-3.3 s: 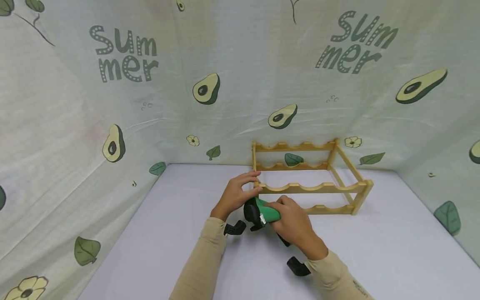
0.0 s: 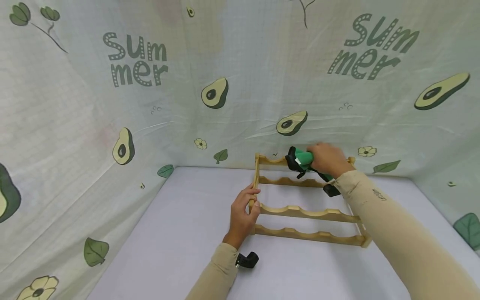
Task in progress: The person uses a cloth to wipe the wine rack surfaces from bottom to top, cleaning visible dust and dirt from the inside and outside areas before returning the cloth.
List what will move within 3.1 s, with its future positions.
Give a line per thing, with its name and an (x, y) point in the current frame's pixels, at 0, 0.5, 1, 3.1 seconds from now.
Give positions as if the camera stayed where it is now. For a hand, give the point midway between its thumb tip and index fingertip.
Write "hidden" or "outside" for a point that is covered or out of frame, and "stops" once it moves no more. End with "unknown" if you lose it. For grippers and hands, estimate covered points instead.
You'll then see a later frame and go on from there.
green and black handheld cleaning tool: (307, 163) (342, 162) (333, 168) hidden
right hand: (315, 160) (354, 161) (342, 167) unknown

